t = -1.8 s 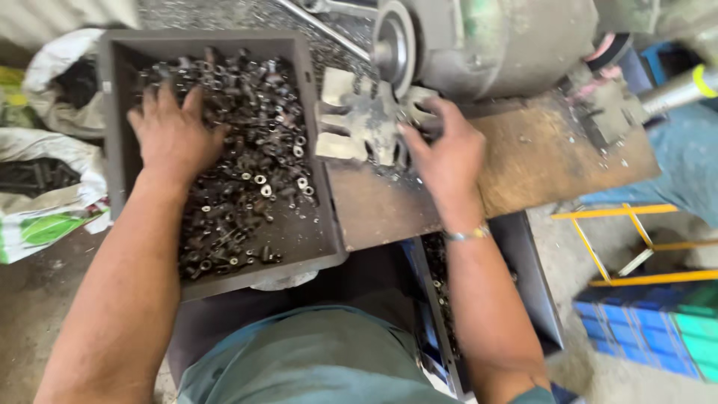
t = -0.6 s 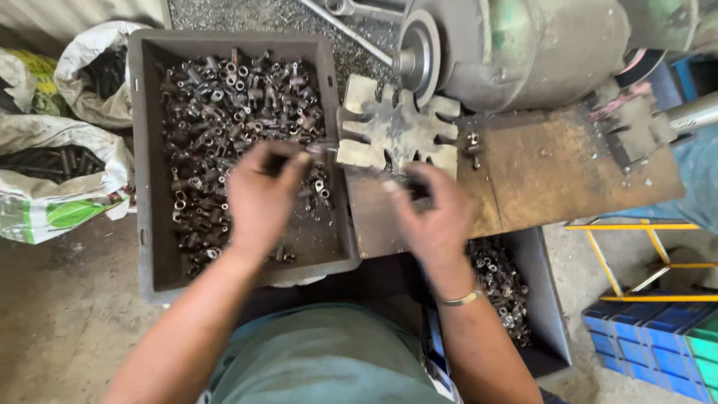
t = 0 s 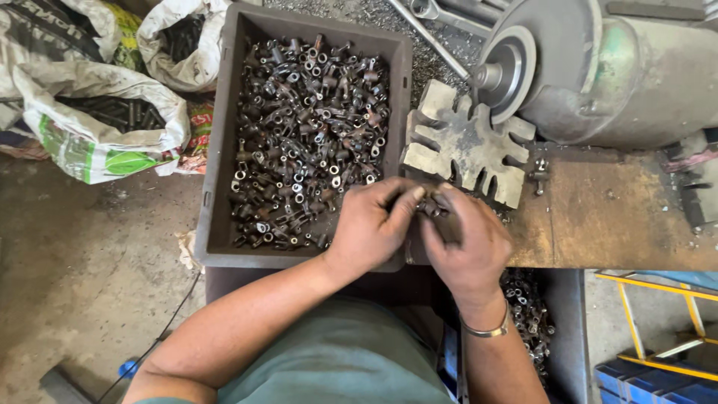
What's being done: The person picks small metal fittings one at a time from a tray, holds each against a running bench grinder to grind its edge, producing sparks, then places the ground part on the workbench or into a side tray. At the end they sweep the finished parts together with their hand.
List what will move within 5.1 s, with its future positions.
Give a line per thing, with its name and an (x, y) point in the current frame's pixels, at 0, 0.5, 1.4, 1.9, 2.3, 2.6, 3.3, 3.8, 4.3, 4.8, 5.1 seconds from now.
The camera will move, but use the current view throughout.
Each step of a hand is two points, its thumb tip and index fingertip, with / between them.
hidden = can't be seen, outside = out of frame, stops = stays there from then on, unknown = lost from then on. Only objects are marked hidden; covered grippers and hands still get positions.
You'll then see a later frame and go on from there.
small metal fitting: (430, 202) (511, 163) (490, 142) (546, 185) stops
small metal fitting: hidden hidden hidden (429, 212) (441, 204) (446, 201) (501, 147) (511, 139) (496, 166) (501, 215) (526, 217)
left hand: (422, 190)/(424, 184) (305, 189)/(288, 169) (308, 191)/(296, 179) (409, 195)/(401, 205) (397, 191)/(388, 182) (438, 211)/(436, 193) (319, 205)/(321, 200) (325, 200)/(326, 201) (331, 210)/(326, 209) (349, 213)/(359, 195) (337, 214)/(341, 203)
right hand: (430, 212)/(448, 188) (485, 158)/(517, 142) (487, 151)/(516, 139) (443, 216)/(453, 206) (466, 197)/(478, 187) (466, 208)/(474, 195) (491, 151)/(517, 151) (492, 140)/(526, 141) (498, 178)/(518, 181) (502, 221)/(525, 229) (409, 271)/(408, 262)

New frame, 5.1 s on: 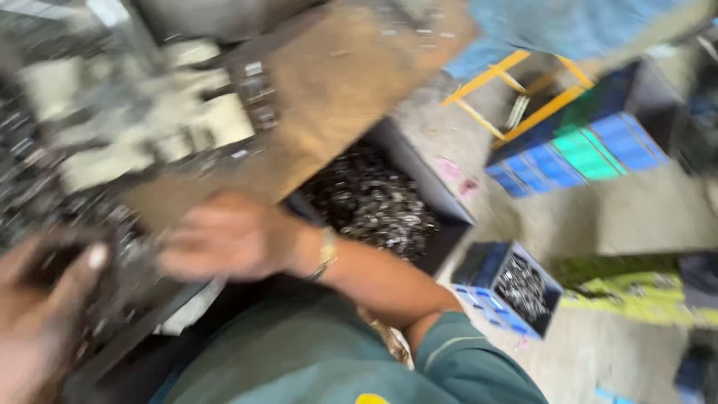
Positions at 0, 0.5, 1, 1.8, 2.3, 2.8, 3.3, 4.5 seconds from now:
small metal fitting: (264, 122) (303, 96) (341, 71) stops
small metal fitting: (82, 259) (104, 261) (131, 262) (190, 69) (178, 57) (232, 89) hidden hidden
small metal fitting: hidden hidden hidden hidden hidden (36, 224) (191, 103) (155, 108)
left hand: (97, 265)/(95, 250) (82, 249)/(40, 221) (152, 282)/(86, 154) (149, 239)/(110, 205) (131, 240)/(108, 206) (46, 221)/(42, 203) (98, 191)/(57, 179) (63, 193)/(23, 170)
right hand: (191, 263)/(167, 262) (222, 242)/(196, 237) (181, 275)/(152, 260) (176, 74)/(194, 62) (173, 72)/(194, 51) (200, 87)/(208, 65) (176, 118)/(182, 86) (168, 114)/(171, 106)

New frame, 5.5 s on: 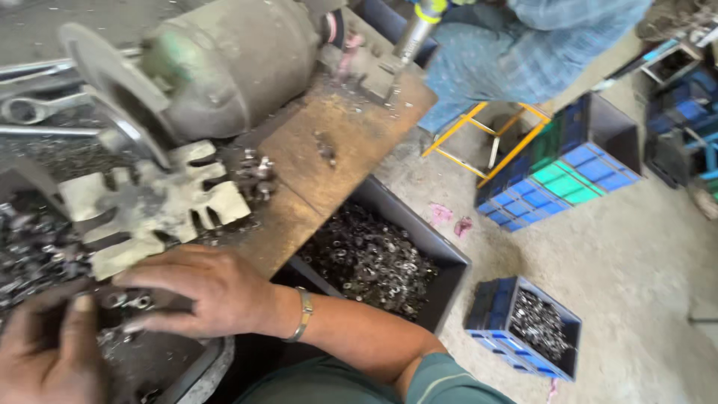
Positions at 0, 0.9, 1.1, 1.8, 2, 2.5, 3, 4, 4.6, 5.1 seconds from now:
small metal fitting: (129, 301) (191, 163) (187, 153) (225, 192) hidden hidden hidden hidden hidden hidden
small metal fitting: hidden (34, 272) outside (56, 274) (70, 274) (187, 192) (190, 161) hidden hidden hidden
small metal fitting: hidden hidden hidden hidden hidden hidden hidden (112, 279) (187, 160) (191, 159)
left hand: (88, 290)/(90, 280) (47, 260)/(30, 259) (10, 265)/outside (59, 280)/(53, 274) (31, 274)/(64, 272) (69, 269)/(70, 265) (136, 309)/(133, 297) (112, 280)/(111, 249) (37, 274)/(7, 259) outside
right hand: (133, 333)/(119, 284) (186, 174)/(201, 159) (182, 170)/(200, 149) (214, 190)/(218, 178) (181, 239)/(185, 218) (174, 199)/(179, 182) (182, 171)/(202, 154) (117, 315)/(108, 274) (180, 171)/(195, 152) (171, 170)/(188, 151)

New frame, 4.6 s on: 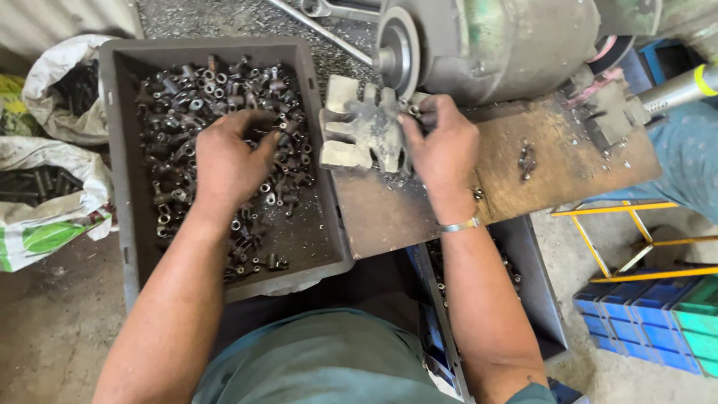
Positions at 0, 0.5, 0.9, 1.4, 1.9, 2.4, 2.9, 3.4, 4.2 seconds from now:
small metal fitting: (415, 111) (419, 111) (460, 154) hidden hidden hidden hidden hidden hidden
small metal fitting: hidden hidden hidden (371, 195) (418, 122) (420, 104) (409, 133) (453, 190) hidden
small metal fitting: hidden hidden hidden hidden hidden hidden hidden (239, 145) (424, 120)
left hand: (276, 137)/(267, 116) (195, 137)/(207, 117) (187, 105)/(178, 99) (354, 188)/(368, 173) (222, 141)/(196, 130) (212, 143)/(188, 133) (188, 142)/(183, 129) (263, 147)/(247, 131) (290, 202)/(274, 191)
right hand: (404, 116)/(426, 108) (397, 112)/(422, 104) (440, 138)/(461, 135) (371, 199)/(382, 180) (403, 126)/(424, 111) (406, 112)/(434, 105) (409, 137)/(422, 135) (420, 175)/(441, 155) (408, 121)/(425, 109)

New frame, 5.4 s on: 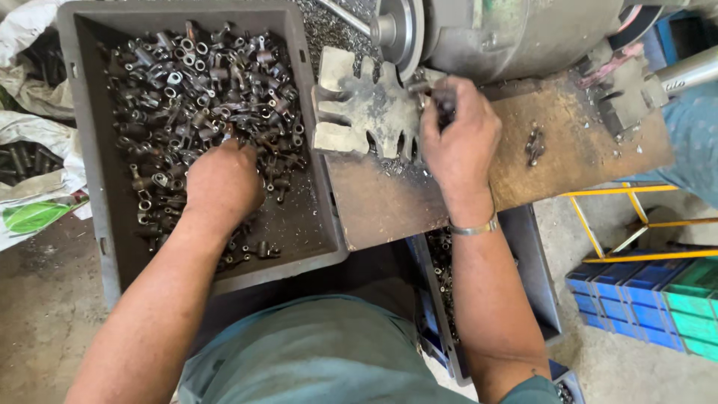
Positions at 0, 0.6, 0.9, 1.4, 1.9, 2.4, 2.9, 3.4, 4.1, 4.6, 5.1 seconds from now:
small metal fitting: (433, 99) (415, 95) (427, 98) (428, 91) hidden hidden hidden hidden hidden hidden hidden
small metal fitting: hidden hidden hidden (252, 150) (294, 175) (314, 183) (412, 85) (410, 80) (465, 130) hidden hidden
small metal fitting: hidden hidden hidden hidden hidden hidden hidden hidden hidden (268, 183) (320, 226)
left hand: (248, 175)/(246, 165) (251, 174)/(246, 168) (259, 170)/(243, 162) (263, 156)/(251, 149) (287, 180)/(294, 154) (298, 191)/(307, 151) (302, 181)/(297, 160) (261, 153)/(256, 140) (288, 210)/(278, 192) (269, 196)/(272, 174) (309, 203)/(301, 206)
right hand: (430, 103)/(443, 84) (420, 107)/(429, 84) (412, 98)/(431, 81) (405, 90)/(433, 78) (396, 156)/(419, 139) (319, 195)/(332, 172) (405, 93)/(429, 84) (401, 85)/(423, 76) (454, 141)/(475, 136) (433, 154)/(446, 152) (329, 264)/(345, 229)

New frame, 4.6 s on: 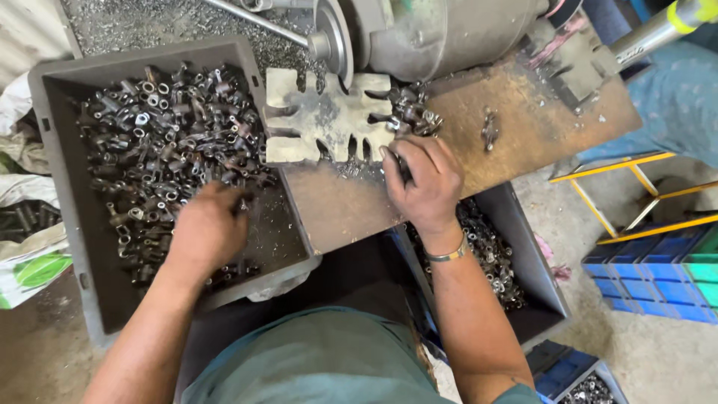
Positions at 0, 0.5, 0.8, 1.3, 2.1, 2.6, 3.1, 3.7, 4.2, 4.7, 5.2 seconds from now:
small metal fitting: (241, 204) (282, 235) (326, 196) (361, 90) (345, 102) (404, 120) hidden hidden hidden hidden hidden
small metal fitting: hidden hidden hidden hidden hidden hidden (264, 173) (360, 91) (364, 84) hidden hidden
small metal fitting: hidden hidden hidden hidden hidden hidden hidden hidden hidden (240, 165) (306, 181)
left hand: (244, 216)/(244, 195) (271, 214)/(265, 219) (297, 182)/(289, 170) (222, 145)/(205, 136) (229, 176)/(222, 160) (210, 174)/(206, 160) (264, 183)/(269, 154) (239, 195)/(240, 181) (232, 183)/(237, 179) (236, 177)/(233, 158) (247, 196)/(231, 178)
right hand: (384, 150)/(393, 146) (293, 270)/(303, 233) (317, 208)/(329, 187) (351, 98)/(369, 85) (351, 110)/(363, 103) (407, 132)/(422, 127) (258, 196)/(266, 164) (352, 99)/(366, 79) (351, 93)/(374, 74) (346, 160)/(365, 138) (288, 178)/(291, 158)

